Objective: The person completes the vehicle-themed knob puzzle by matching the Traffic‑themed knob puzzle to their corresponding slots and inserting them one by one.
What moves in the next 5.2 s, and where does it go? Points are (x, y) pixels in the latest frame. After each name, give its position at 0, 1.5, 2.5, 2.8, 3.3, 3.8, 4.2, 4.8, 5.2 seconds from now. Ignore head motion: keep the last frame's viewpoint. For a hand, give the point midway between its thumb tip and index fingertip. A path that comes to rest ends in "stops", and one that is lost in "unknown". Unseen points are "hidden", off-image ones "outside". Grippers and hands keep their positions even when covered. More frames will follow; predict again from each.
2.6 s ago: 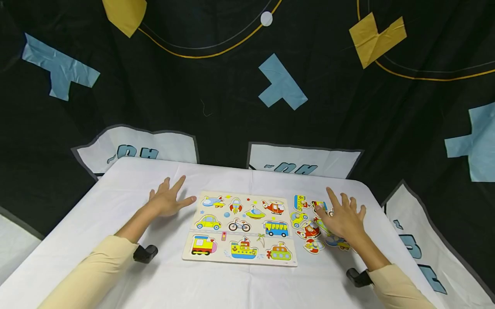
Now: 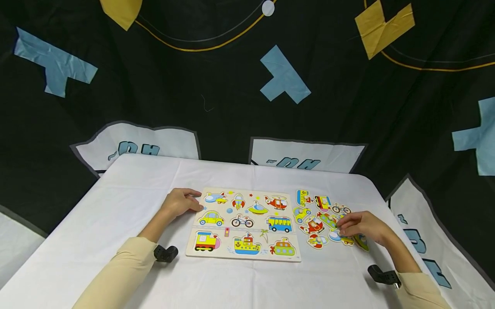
blue and yellow airplane puzzle piece: (341, 238) (340, 232) (296, 200) (276, 194) (249, 190) (231, 194) (219, 197) (215, 199) (215, 199)
right hand: (331, 228) (330, 226) (286, 195) (269, 190) (242, 187) (224, 189) (214, 191) (208, 193) (208, 193)

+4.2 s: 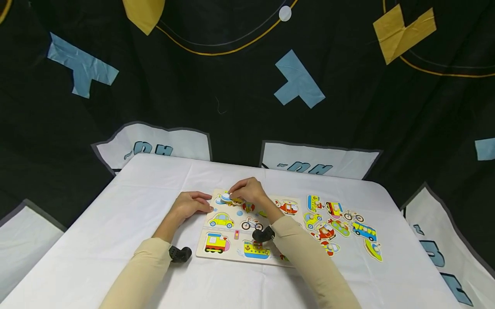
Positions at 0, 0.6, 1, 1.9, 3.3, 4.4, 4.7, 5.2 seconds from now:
right hand: (225, 193) (218, 195) (219, 194) (218, 196) (261, 187) (314, 208) (318, 227) (323, 243)

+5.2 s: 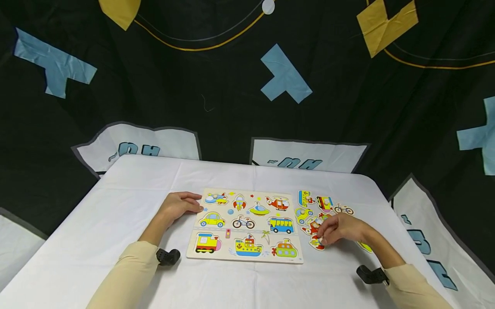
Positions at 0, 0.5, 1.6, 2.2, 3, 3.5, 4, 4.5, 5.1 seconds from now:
red-finned rocket puzzle piece: (318, 243) (319, 243) (311, 227) (286, 206) (259, 198) (244, 201) (239, 204) stops
right hand: (314, 238) (314, 241) (305, 222) (280, 204) (254, 195) (239, 195) (233, 199) stops

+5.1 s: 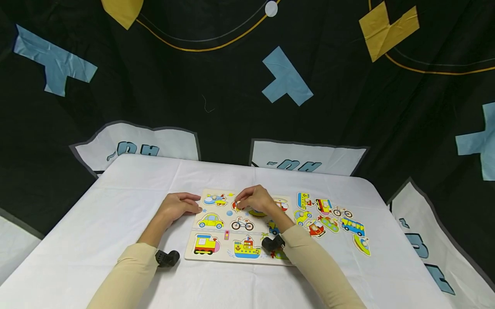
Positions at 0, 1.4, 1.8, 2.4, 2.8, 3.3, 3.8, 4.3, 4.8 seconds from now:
right hand: (231, 202) (267, 190) (294, 192) (336, 208) (350, 223) (355, 238) (355, 241) (355, 242) (356, 236)

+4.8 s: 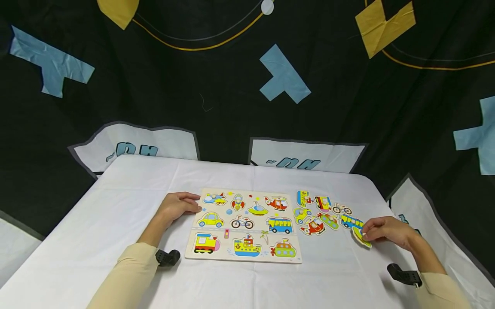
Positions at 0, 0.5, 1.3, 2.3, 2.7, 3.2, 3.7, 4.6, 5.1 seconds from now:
yellow flying saucer puzzle piece: (361, 236) (343, 220) (298, 206) (259, 209) stops
right hand: (355, 233) (337, 218) (291, 203) (254, 205) (252, 206) (251, 207) (251, 208) (271, 195) (289, 196)

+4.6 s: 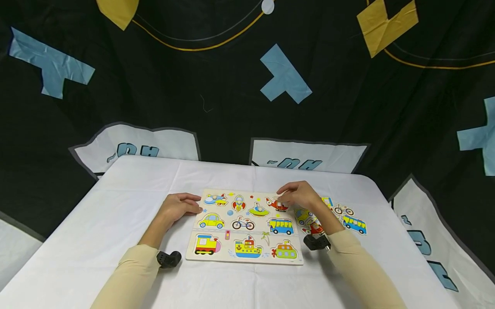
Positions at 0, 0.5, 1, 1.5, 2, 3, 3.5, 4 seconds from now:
red helicopter puzzle piece: (316, 228) (316, 228) (316, 228) (314, 228) (314, 228) (313, 225) (302, 215) (287, 206)
right hand: (272, 195) (290, 197) (302, 214) (306, 226) (306, 227) (307, 223) (294, 211) (279, 202)

